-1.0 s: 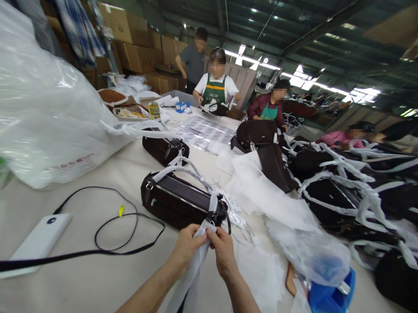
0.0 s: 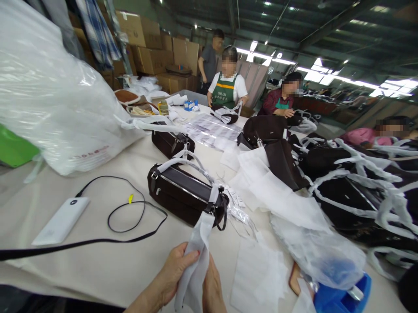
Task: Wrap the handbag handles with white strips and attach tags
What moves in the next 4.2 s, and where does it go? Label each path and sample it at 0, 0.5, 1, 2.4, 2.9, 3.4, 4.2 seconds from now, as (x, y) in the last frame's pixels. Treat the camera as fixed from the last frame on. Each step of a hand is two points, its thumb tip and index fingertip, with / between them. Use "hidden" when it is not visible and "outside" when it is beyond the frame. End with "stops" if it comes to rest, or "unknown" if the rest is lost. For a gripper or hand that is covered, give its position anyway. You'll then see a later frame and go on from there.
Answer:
white wrapping strip: (197, 259) (199, 257) (198, 258) hidden hidden hidden (197, 242)
left hand: (201, 251)/(199, 250) (204, 256)/(205, 250) (203, 283)/(206, 247) unknown
right hand: (205, 258)/(201, 248) (201, 254)/(196, 243) (198, 251)/(196, 247) outside outside (282, 293)/(278, 299) (194, 245)/(198, 254)

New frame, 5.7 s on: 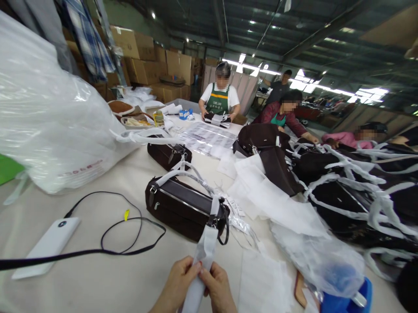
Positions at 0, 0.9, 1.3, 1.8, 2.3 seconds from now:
dark brown handbag: (186, 209) (180, 207) (182, 207) (178, 215) (178, 216)
white wrapping strip: (201, 270) (190, 253) (186, 238) (171, 237) (165, 259)
left hand: (203, 263)/(198, 275) (193, 254)/(191, 258) (184, 238)/(181, 245) (163, 232)/(163, 237) (193, 270)/(195, 266)
right hand: (200, 266)/(197, 270) (227, 235)/(228, 233) (247, 213)/(247, 210) (230, 251)/(236, 249) (227, 261)/(231, 259)

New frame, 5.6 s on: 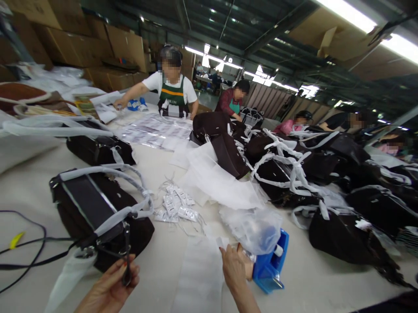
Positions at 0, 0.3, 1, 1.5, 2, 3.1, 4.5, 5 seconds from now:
dark brown handbag: (99, 216) (102, 218) (92, 219) (87, 220) (84, 216) (86, 215) (89, 217) (90, 219)
white wrapping strip: hidden hidden (160, 289) (142, 289) (150, 297) (144, 302) (133, 272) (127, 285)
left hand: (129, 266)/(129, 258) (131, 266)/(129, 258) (136, 260)/(133, 259) (131, 262)/(126, 265) (130, 262)/(129, 263) (131, 259)/(130, 267) (127, 261)/(129, 274) (132, 266)/(133, 276)
right hand: (224, 247)/(224, 254) (218, 242)/(219, 240) (164, 255)/(153, 283) (142, 268)/(137, 287) (149, 266)/(153, 273) (132, 294)/(145, 299) (139, 266)/(134, 278) (134, 284)/(127, 286)

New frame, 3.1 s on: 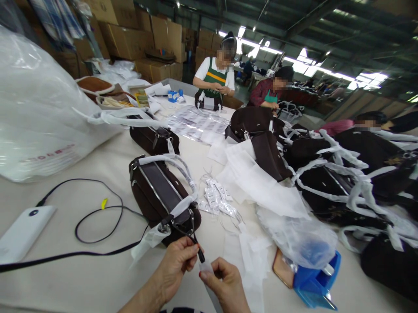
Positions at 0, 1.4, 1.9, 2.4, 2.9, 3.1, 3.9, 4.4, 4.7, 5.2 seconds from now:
white wrapping strip: (210, 283) (201, 255) (196, 265) (201, 281) (204, 274) (201, 274) (200, 267) (199, 259) (198, 257) (192, 237)
left hand: (202, 245)/(198, 250) (197, 245)/(196, 255) (200, 250)/(199, 258) (199, 257)/(196, 258) (204, 263)/(205, 262) (200, 247)/(204, 258) (197, 240)/(199, 242) (194, 231)/(196, 234) (193, 227)/(192, 231) (187, 234)/(189, 237)
right hand: (201, 273)/(209, 280) (205, 251)/(201, 260) (201, 265)/(195, 264) (184, 236)/(192, 236) (192, 231)/(190, 236) (191, 231)/(190, 236) (188, 213)/(184, 215) (198, 219)/(199, 225) (191, 244)/(193, 235) (194, 236)/(192, 235)

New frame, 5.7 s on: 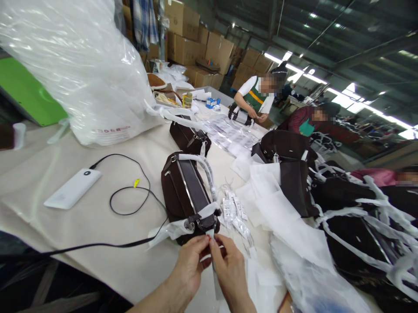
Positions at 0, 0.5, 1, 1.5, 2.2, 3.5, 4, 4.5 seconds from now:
white wrapping strip: (214, 265) (217, 267) (213, 268) (216, 267) (212, 266) hidden hidden (208, 252)
right hand: (214, 240)/(211, 237) (215, 236)/(214, 238) (212, 236)/(214, 242) (213, 238)/(215, 244) (212, 234)/(221, 234) outside outside (227, 248)/(226, 258)

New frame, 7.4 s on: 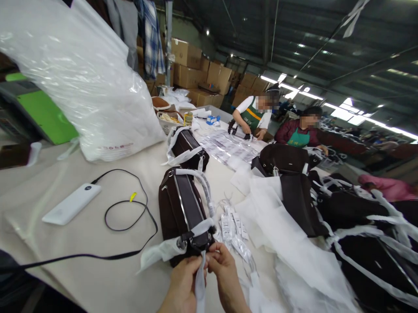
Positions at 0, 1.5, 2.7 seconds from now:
dark brown handbag: (185, 216) (191, 212) (195, 215)
white wrapping strip: (201, 280) (204, 291) (191, 294)

